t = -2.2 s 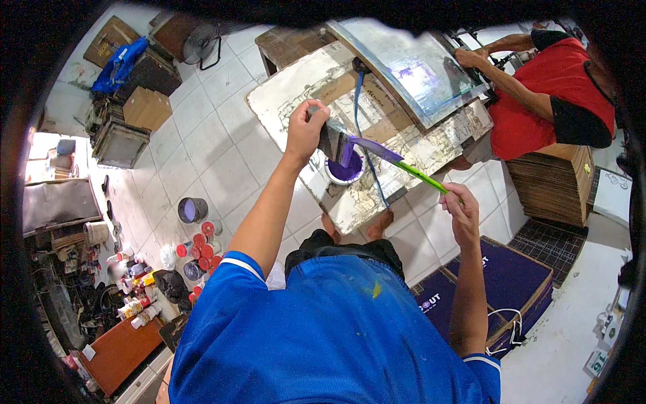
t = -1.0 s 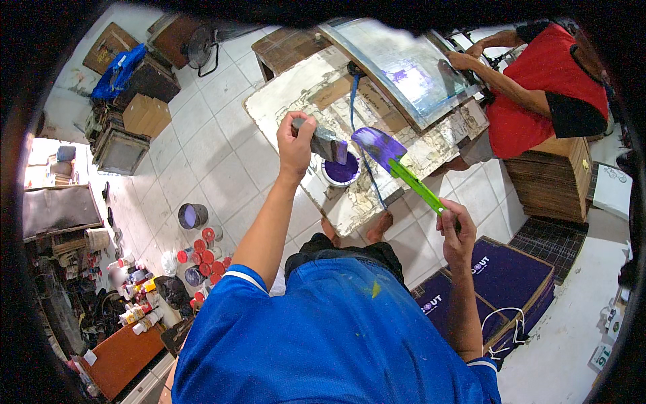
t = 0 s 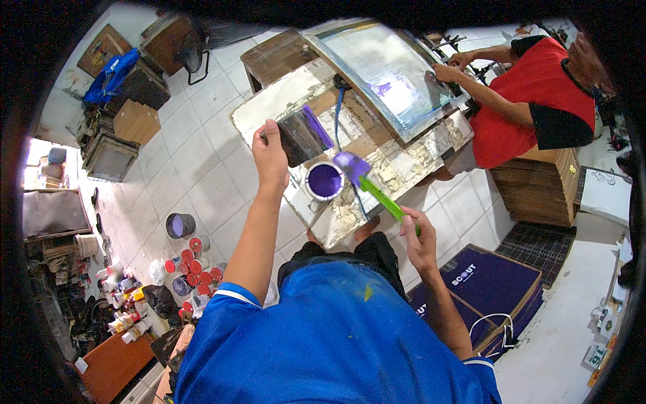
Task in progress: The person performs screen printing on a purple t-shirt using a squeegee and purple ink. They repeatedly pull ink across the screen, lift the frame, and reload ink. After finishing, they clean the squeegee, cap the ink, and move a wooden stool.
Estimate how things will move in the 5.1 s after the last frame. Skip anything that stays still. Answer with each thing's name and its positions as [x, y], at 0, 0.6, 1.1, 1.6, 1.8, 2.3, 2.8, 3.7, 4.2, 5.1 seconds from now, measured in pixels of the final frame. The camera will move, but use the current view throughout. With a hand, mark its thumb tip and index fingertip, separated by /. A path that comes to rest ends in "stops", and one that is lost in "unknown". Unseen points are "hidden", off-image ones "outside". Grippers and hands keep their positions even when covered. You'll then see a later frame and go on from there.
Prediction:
ink-stained squeegee: [301, 135] [385, 97] [384, 98] [380, 97] [380, 97] [380, 97] [380, 97] hidden hidden hidden
green-handled spatula: [368, 186] [422, 105] [414, 106] [414, 110] [414, 110] [414, 110] [414, 110] hidden hidden hidden
white jar of purple ink: [324, 181] [324, 181] [324, 181] [324, 181] [324, 181] [326, 177] [297, 269] [181, 298] [127, 253] [109, 227]
left hand: [269, 119]/[276, 123] [363, 88]/[359, 97] [365, 92]/[354, 99] [333, 94]/[324, 94] [284, 162]/[281, 147] [342, 195]/[317, 167] [321, 273]/[285, 260] [204, 296]/[181, 298] [147, 245]/[136, 258] [120, 208]/[119, 234]
right hand: [407, 218]/[402, 208] [436, 136]/[430, 130] [427, 132]/[424, 129] [442, 153]/[445, 147] [446, 193]/[448, 190] [421, 256]/[422, 252] [419, 229]/[420, 225] [309, 225]/[312, 224] [195, 142]/[200, 141] [150, 137]/[154, 136]

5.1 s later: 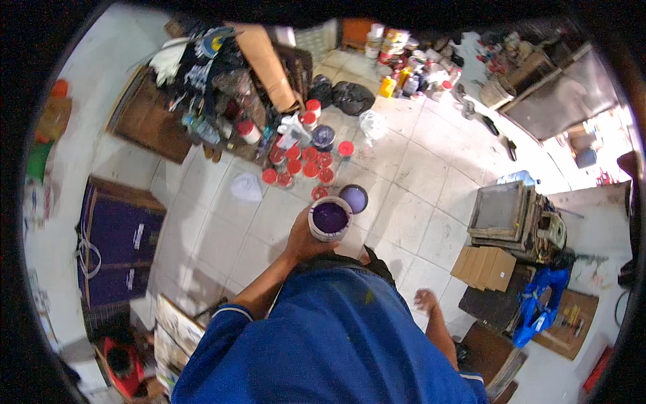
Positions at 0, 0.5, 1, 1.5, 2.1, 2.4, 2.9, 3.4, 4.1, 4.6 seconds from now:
white jar of purple ink: [330, 218] [311, 270] [311, 249] [302, 206] [389, 219] [407, 255] [425, 312] [449, 301] [469, 287] [473, 271]
left hand: [339, 244]/[326, 207] [332, 284]/[301, 262] [330, 264]/[296, 238] [329, 230]/[301, 198] [412, 233]/[359, 206] [426, 261]/[381, 244] [444, 311]/[407, 303] [464, 303]/[433, 296] [483, 279]/[457, 283] [487, 264]/[460, 269]
right hand: [417, 291]/[414, 292] [422, 239]/[422, 237] [421, 262]/[421, 262] [417, 250]/[417, 250] [443, 184]/[442, 184] [433, 200]/[431, 198] [461, 238]/[459, 236] [472, 236]/[470, 234] [471, 209]/[469, 209] [466, 201]/[463, 202]

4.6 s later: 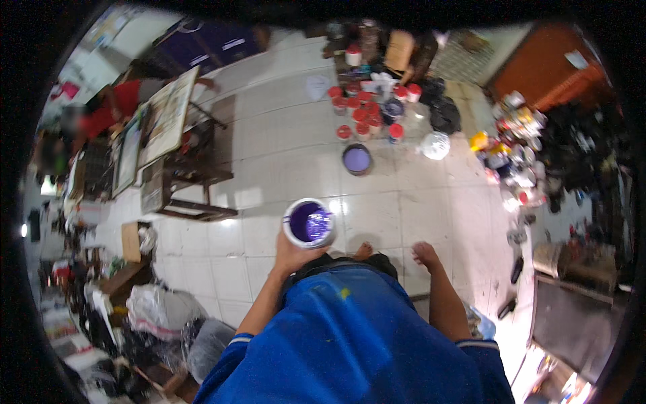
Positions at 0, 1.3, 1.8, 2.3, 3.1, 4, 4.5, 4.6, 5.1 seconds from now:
white jar of purple ink: [310, 223] [344, 162] [303, 119] [230, 129] [175, 105] [171, 88] [175, 86] [174, 89] [175, 93]
left hand: [331, 247]/[309, 213] [350, 189]/[333, 148] [316, 135]/[292, 113] [246, 139]/[219, 129] [186, 96]/[172, 107] [177, 77]/[169, 92] [177, 79]/[175, 89] [176, 83]/[174, 93] [175, 90]/[177, 97]
right hand: [414, 246]/[413, 247] [425, 234]/[426, 237] [408, 174]/[411, 178] [360, 134]/[362, 137] [286, 76]/[289, 79] [238, 38]/[243, 38] [178, 70]/[179, 71] [181, 76]/[182, 77] [198, 112]/[200, 114]

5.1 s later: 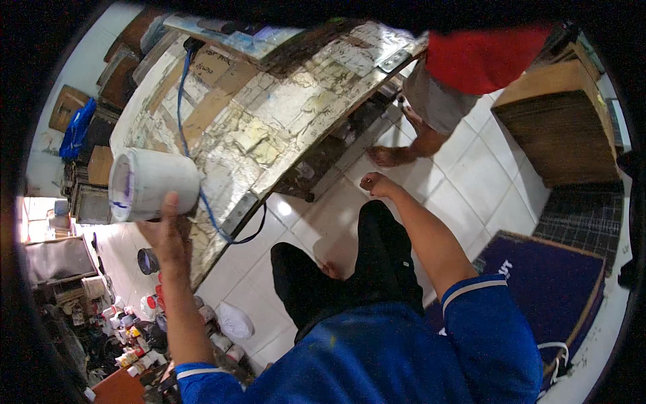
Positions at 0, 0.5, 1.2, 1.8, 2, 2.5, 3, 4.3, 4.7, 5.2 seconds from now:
white jar of purple ink: [153, 185] [141, 178] [135, 193] [137, 182] [142, 176] [161, 190] [157, 183] [94, 342] [73, 289] [55, 239]
red jar lid: hidden hidden hidden [342, 127] [345, 149] [352, 149] [357, 172] [68, 284] [43, 270] [37, 234]
left hand: [173, 192]/[152, 183] [149, 193]/[134, 182] [142, 213]/[131, 206] [144, 202]/[130, 200] [152, 188]/[137, 183] [168, 186]/[152, 174] [192, 194]/[155, 184] [113, 363]/[85, 336] [82, 311]/[70, 285] [57, 248]/[55, 238]
right hand: [360, 185]/[363, 185] [334, 147]/[335, 137] [325, 128]/[323, 118] [348, 118]/[342, 119] [353, 148]/[352, 146] [351, 146]/[332, 150] [364, 151]/[335, 164] [50, 251]/[65, 271] [39, 281]/[46, 254] [39, 244]/[38, 235]

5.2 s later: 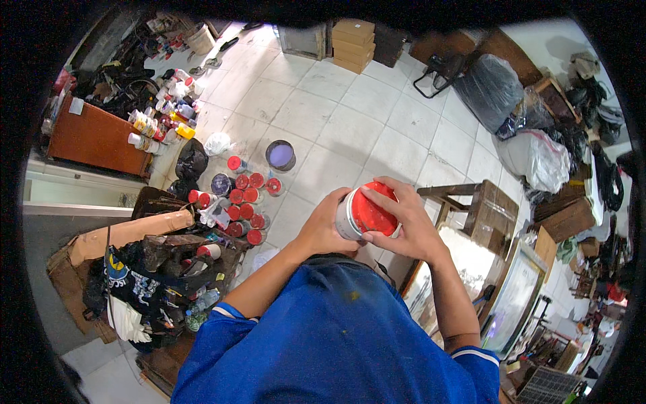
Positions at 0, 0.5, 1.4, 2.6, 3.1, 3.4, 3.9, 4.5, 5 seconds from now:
white jar of purple ink: [359, 215] [376, 104] [326, 26] [251, 36] [221, 65] [201, 105] [203, 172] [215, 184] [215, 183]
red jar lid: [376, 209] [390, 106] [332, 34] [254, 51] [221, 72] [204, 109] [207, 174] [216, 181] [209, 182]
left hand: [360, 244]/[351, 191] [383, 137]/[371, 96] [351, 42]/[308, 32] [276, 38]/[249, 67] [280, 90]/[278, 113] [304, 116]/[315, 129] [286, 78]/[296, 83] [265, 88]/[275, 90] [263, 100]/[272, 104]
right hand: [370, 239]/[367, 192] [384, 116]/[373, 85] [330, 22]/[324, 43] [254, 34]/[244, 47] [217, 65]/[223, 78] [199, 104]/[207, 112] [201, 172]/[208, 174] [211, 181]/[217, 182] [178, 165]/[193, 170]

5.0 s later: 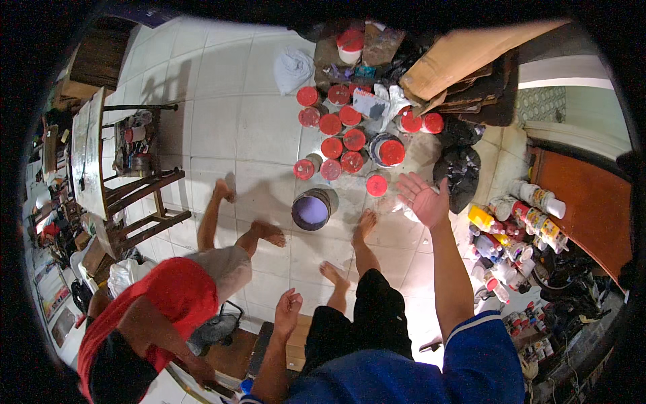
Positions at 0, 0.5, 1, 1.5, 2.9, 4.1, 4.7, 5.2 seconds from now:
blue cord with black weight: hidden [86, 149] [86, 149] [86, 149] [97, 149] [95, 92] hidden hidden
stained white rag: hidden hidden hidden hidden [69, 157] [69, 157] [68, 160] [48, 154]
left hand: [299, 299]/[294, 290] [273, 277]/[266, 267] [237, 270]/[236, 265] [148, 247]/[151, 241] [100, 153]/[102, 157] [104, 79]/[107, 82] [104, 94]/[113, 93] [104, 89]/[111, 89]
right hand: [445, 176]/[410, 171] [379, 215]/[367, 207] [239, 246]/[245, 240] [103, 228]/[106, 228] outside [122, 37]/[124, 35] [76, 153]/[78, 152] [55, 151]/[57, 153]

